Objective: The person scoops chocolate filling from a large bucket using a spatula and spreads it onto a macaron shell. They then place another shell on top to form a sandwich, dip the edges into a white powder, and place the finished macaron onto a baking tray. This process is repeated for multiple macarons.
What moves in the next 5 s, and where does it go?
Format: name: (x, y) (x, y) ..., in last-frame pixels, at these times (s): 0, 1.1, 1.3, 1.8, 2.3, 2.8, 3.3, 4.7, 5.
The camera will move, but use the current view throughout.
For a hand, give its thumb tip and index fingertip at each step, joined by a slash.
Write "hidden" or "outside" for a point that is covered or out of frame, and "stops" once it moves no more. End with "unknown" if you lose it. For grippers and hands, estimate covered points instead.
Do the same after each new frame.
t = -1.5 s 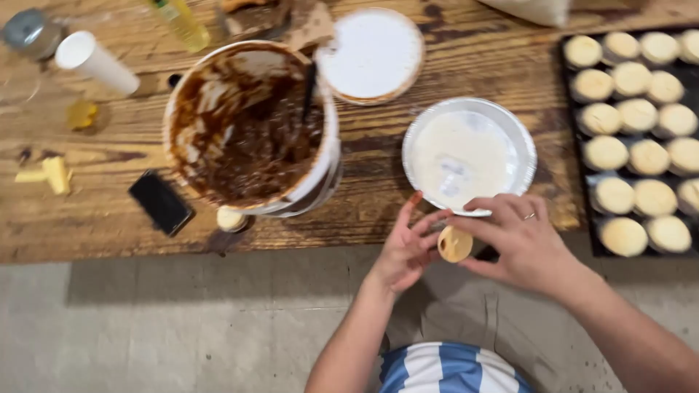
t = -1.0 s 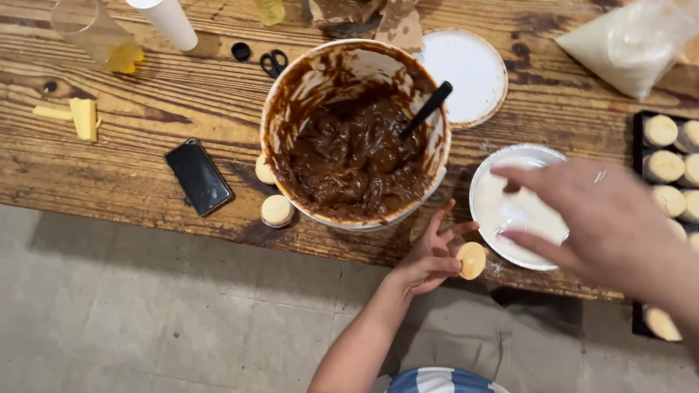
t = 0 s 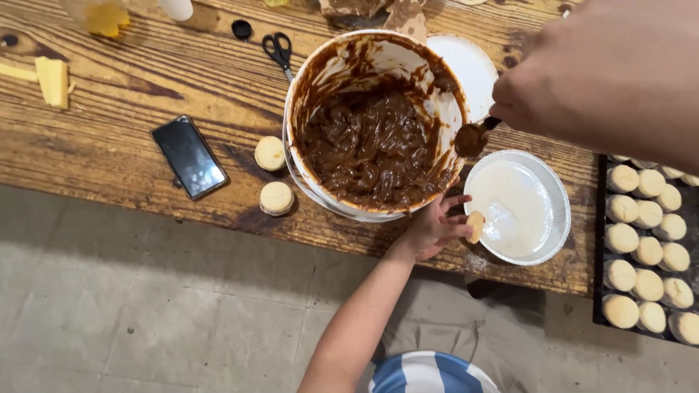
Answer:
black-handled spoon: (483, 130) (373, 171) (410, 198) (375, 169) (385, 131) (374, 160) (400, 164) (350, 159) (370, 125)
left hand: (467, 229)/(457, 180) (469, 224)/(461, 194) (468, 225)/(462, 190) (478, 221)/(459, 174) (473, 225)/(453, 180) (468, 225)/(455, 180) (465, 226)/(454, 185) (468, 219)/(467, 187) (471, 224)/(451, 176)
right hand: (512, 109)/(547, 102) (403, 155)/(396, 199) (424, 182)/(455, 232) (407, 165)/(406, 187) (419, 129)/(401, 123) (466, 132)/(409, 135) (452, 151)/(440, 150) (387, 154)/(369, 175) (398, 122)/(403, 156)

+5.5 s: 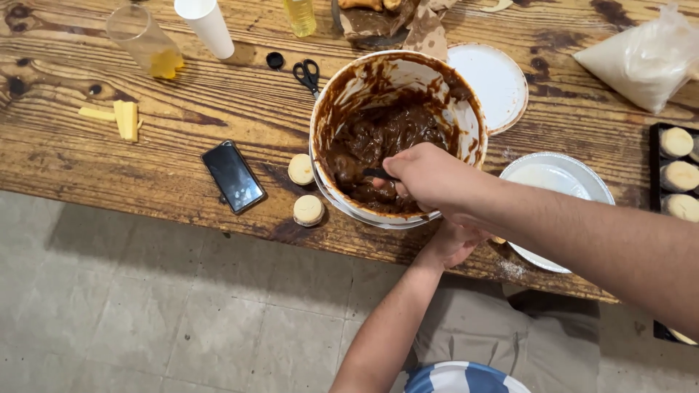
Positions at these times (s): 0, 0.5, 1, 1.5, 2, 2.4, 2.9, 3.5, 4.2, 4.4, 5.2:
black-handled spoon: (366, 172) (457, 135) (596, 207) (600, 254) (581, 268) (579, 277) (595, 284) (625, 294) (675, 300) (684, 303) (647, 303)
round pale macaron shell: (497, 238) (493, 225) (506, 231) (532, 242) (550, 242) (558, 244) (556, 244) (563, 251) (579, 271) (582, 277) (577, 262)
left hand: (491, 231)/(488, 194) (486, 230)/(468, 184) (495, 236)/(487, 188) (518, 246)/(515, 196) (534, 249)/(524, 194) (545, 251)/(530, 203) (542, 248)/(532, 205) (552, 261)/(529, 204) (566, 276)/(562, 213) (564, 280)/(570, 216) (559, 266)/(559, 215)
right hand: (389, 162)/(380, 187) (506, 142)/(479, 162) (653, 223)/(619, 240) (651, 270)/(629, 271) (608, 318)/(603, 289) (594, 321)/(598, 293) (611, 330)/(614, 306) (650, 344)/(649, 315) outside outside (669, 334)/(679, 335)

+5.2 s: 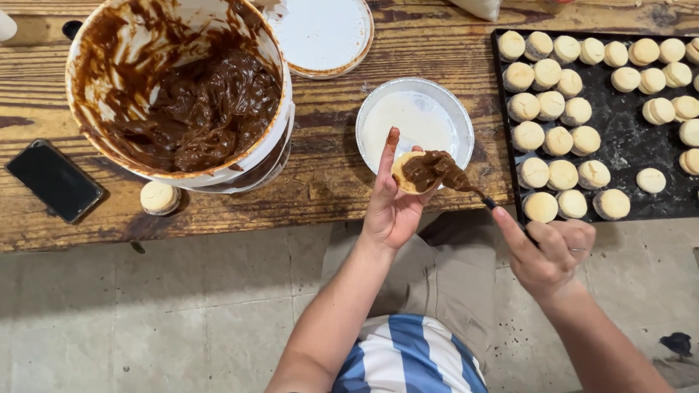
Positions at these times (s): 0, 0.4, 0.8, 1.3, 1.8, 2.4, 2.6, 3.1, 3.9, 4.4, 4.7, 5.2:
black-handled spoon: (477, 193) (482, 198) (480, 202) (464, 197) (448, 196) (452, 205) (457, 209) (476, 216) (456, 199) (472, 198) (453, 200) (443, 200)
left hand: (390, 180)/(396, 132) (403, 186)/(394, 130) (401, 190)/(397, 129) (396, 187)/(396, 132) (389, 181)/(397, 136) (377, 178)/(388, 138) (374, 180)/(385, 137) (386, 191)/(384, 136) (387, 185)/(401, 139) (376, 189)/(392, 136) (386, 189)/(396, 138) (381, 181)/(393, 142)
right hand: (499, 216)/(501, 214) (515, 239)/(511, 212) (528, 237)/(515, 215) (497, 236)/(487, 212) (470, 232)/(468, 208) (476, 244)/(473, 222) (488, 247)/(484, 229) (518, 258)/(509, 231) (493, 222)/(465, 207) (527, 228)/(503, 211) (493, 222)/(467, 206) (469, 227)/(443, 211)

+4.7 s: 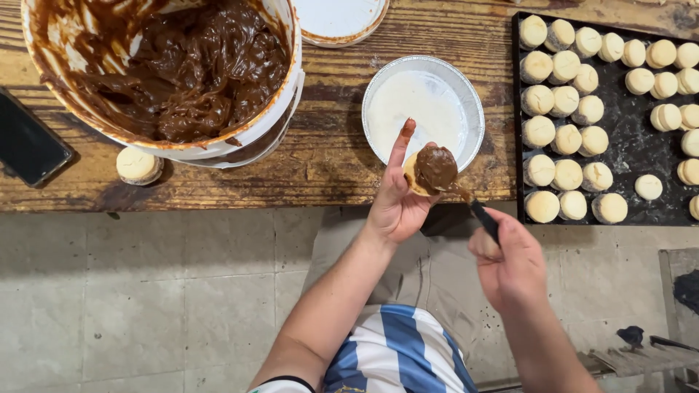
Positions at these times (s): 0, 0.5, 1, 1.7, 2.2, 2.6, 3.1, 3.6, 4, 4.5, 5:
black-handled spoon: (466, 196) (455, 195) (462, 200) (482, 184) (491, 185) (465, 119) (222, 25) outside (430, 161) (440, 174) (430, 181)
round pale macaron shell: (424, 174) (419, 163) (411, 161) (420, 170) (410, 166) (392, 166) (368, 176) (356, 171) (358, 158) (388, 155) (398, 155)
left hand: (399, 180)/(412, 124) (395, 170)/(407, 128) (387, 165)/(397, 124) (398, 176)/(408, 126) (383, 175)/(396, 122) (364, 177)/(376, 125) (343, 182)/(357, 127) (330, 179)/(346, 122) (332, 166)/(345, 118) (361, 165)/(372, 125) (375, 162)/(384, 124)
right hand: (507, 224)/(482, 204) (480, 225)/(455, 207) (503, 232)/(480, 213) (527, 213)/(497, 197) (491, 225)/(497, 249) (519, 137)/(491, 172) outside outside/(383, 18) (475, 190)/(453, 163) (462, 210)/(468, 188) (452, 210)/(455, 191)

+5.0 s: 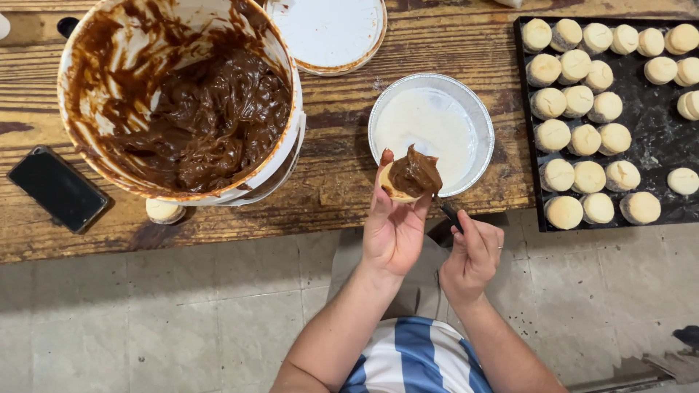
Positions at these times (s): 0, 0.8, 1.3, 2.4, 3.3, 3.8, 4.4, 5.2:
black-handled spoon: (439, 202) (454, 215) (473, 206) (261, 104) (257, 75) (256, 58) stops
round pale macaron shell: (403, 181) (388, 178) (398, 186) (388, 200) (402, 207) (434, 211) (453, 213) (452, 219)
round pale macaron shell: (683, 181) (683, 181) (683, 181) (683, 181) (683, 181) (619, 198) (506, 227) (493, 228)
left hand: (380, 191)/(388, 151) (363, 186)/(375, 143) (374, 199)/(383, 145) (363, 208)/(378, 163) (384, 217)/(394, 163) (415, 208)/(430, 158) (436, 207)/(436, 165) (448, 216)/(432, 171)
right hand: (462, 231)/(464, 212) (492, 245)/(486, 230) (512, 247)/(507, 226) (230, 52)/(230, 30) (664, 182)/(698, 165) unknown

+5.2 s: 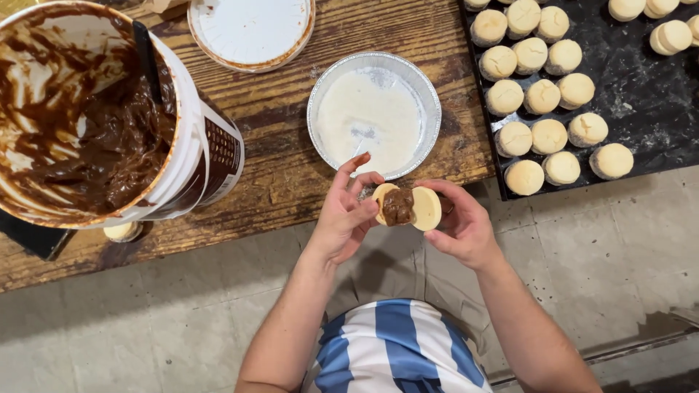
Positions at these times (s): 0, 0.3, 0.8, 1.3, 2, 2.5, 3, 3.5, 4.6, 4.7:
round pale macaron shell: (388, 204) (396, 200) (429, 194) (484, 184) (506, 189) (516, 186) (508, 186) (505, 188) (484, 206) (482, 208)
round pale macaron shell: (425, 209) (422, 207) (441, 210) (472, 207) (508, 215) (509, 207) (502, 208) (500, 204) (492, 237) (486, 239)
left hand: (378, 202)/(367, 157) (401, 211)/(369, 149) (448, 222)/(453, 119) (495, 211)/(530, 114) (510, 221)/(572, 107) (520, 220)/(541, 135) (507, 223)/(527, 145) (503, 219)/(552, 134) (463, 223)/(488, 228) (470, 229)/(485, 225)
right hand: (424, 232)/(428, 182) (415, 231)/(428, 183) (444, 225)/(441, 188) (464, 225)/(500, 183) (515, 230)/(515, 182) (520, 217)/(516, 180) (539, 199)/(482, 197) (532, 192)/(473, 196) (502, 219)/(463, 195) (499, 216)/(452, 191)

